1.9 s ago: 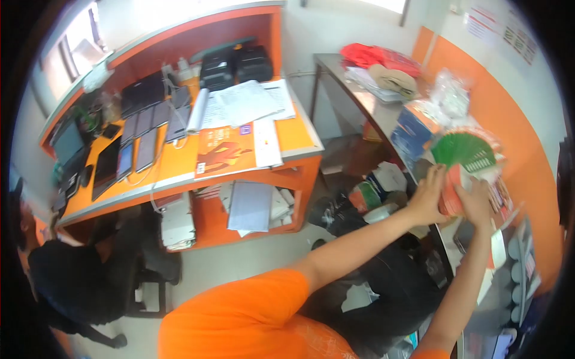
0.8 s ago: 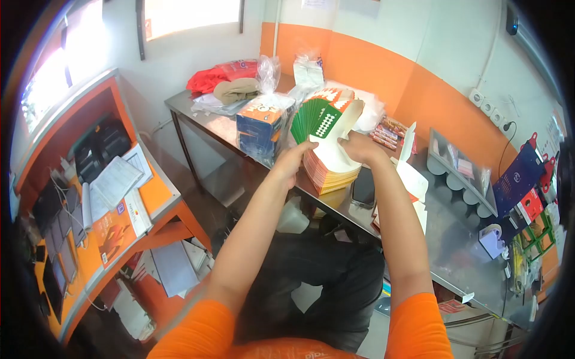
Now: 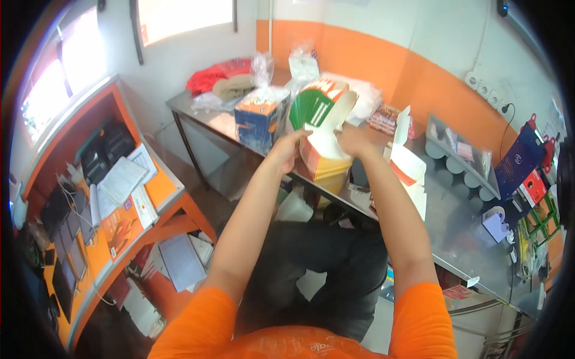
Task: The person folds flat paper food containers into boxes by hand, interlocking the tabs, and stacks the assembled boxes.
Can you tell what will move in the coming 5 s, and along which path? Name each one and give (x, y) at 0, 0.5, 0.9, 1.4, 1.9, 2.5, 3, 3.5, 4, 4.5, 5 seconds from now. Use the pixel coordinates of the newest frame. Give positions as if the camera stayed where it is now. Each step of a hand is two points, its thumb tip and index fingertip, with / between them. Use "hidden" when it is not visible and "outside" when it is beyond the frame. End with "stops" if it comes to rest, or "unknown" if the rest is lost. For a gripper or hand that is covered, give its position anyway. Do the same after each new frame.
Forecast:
stack of nested paper food boxes: (323, 127) (303, 203) (287, 278) (287, 289) (288, 282) (301, 288) (302, 277) (330, 132) stops
left hand: (310, 131)/(313, 135) (285, 225)/(268, 178) (271, 279)/(270, 263) (280, 292)/(284, 274) (283, 280)/(282, 262) (290, 293)/(297, 260) (297, 280)/(303, 251) (320, 119)/(316, 103) (323, 123)/(319, 102) (310, 130)/(293, 105) (300, 190)/(295, 141)
right hand: (334, 130)/(341, 125) (314, 219)/(316, 214) (294, 285)/(299, 279) (287, 292)/(285, 262) (300, 297)/(310, 270) (280, 310)/(278, 302) (295, 308)/(298, 305) (316, 273)/(319, 271) (314, 275)/(317, 272) (350, 255)/(355, 251) (412, 188)/(413, 188)

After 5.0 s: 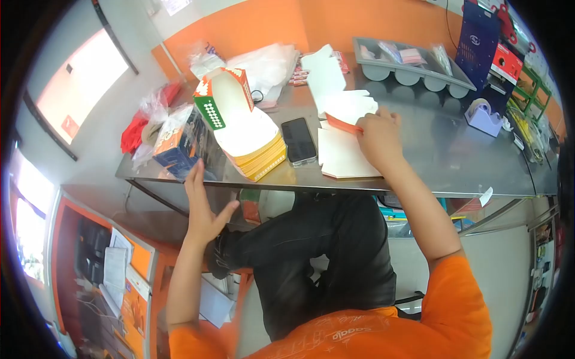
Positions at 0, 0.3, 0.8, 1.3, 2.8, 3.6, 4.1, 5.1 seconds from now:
partly folded paper food box: (341, 99) (368, 97) (253, 262) (279, 278) (294, 301) (267, 290) (251, 274) (247, 261)
left hand: (236, 202)/(200, 162) (258, 255)/(227, 215) (245, 299)/(219, 258) (261, 272)/(260, 264) (269, 282)/(273, 280) (231, 278)/(226, 275) (256, 277)/(253, 272) (259, 263)/(250, 260)
right hand: (361, 131)/(363, 130) (360, 149)/(361, 147) (287, 310)/(278, 303) (289, 249)/(288, 228) (288, 272)/(288, 270) (288, 273)/(288, 271) (270, 272)/(265, 269) (264, 265)/(263, 260)

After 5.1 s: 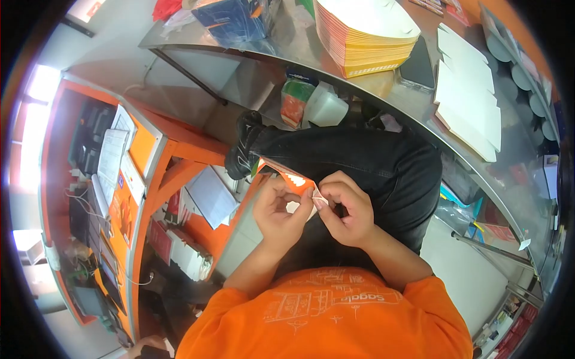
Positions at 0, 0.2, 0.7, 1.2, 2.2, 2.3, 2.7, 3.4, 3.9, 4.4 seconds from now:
partly folded paper food box: (293, 184) (293, 180) (299, 185) (299, 191) (297, 182) (288, 171) (302, 185) (292, 171) (299, 157) (308, 154)
left hand: (308, 191)/(298, 184) (302, 183)/(298, 174) (310, 196)/(306, 189) (307, 202)/(305, 196) (303, 202)/(298, 190) (298, 195)/(293, 182) (287, 208)/(286, 207) (267, 200)/(261, 186) (284, 194)/(280, 178) (286, 199)/(292, 185)
right hand: (318, 200)/(320, 193) (321, 193)/(322, 187) (319, 198)/(323, 191) (318, 202)/(323, 200) (311, 206)/(310, 196) (308, 208)/(304, 196) (336, 170)/(334, 145) (308, 212)/(291, 201) (309, 203)/(301, 197) (310, 207)/(309, 201)

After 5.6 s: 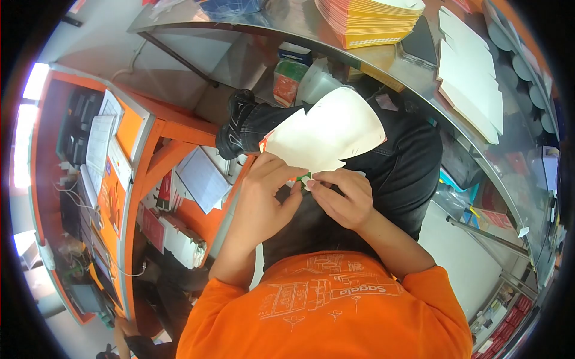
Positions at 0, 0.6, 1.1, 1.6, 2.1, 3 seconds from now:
partly folded paper food box: (320, 136) (319, 143) (322, 151) (326, 180) (323, 201) (333, 206)
left hand: (294, 187)/(305, 172) (282, 188)/(291, 172) (283, 176)/(272, 149) (297, 192)/(296, 164) (286, 178)/(287, 161) (310, 180)/(310, 180)
right hand: (316, 190)/(315, 182) (307, 189)/(305, 179) (306, 192)/(307, 184) (308, 198)/(307, 191) (379, 168)/(373, 158) (353, 159)/(354, 175)

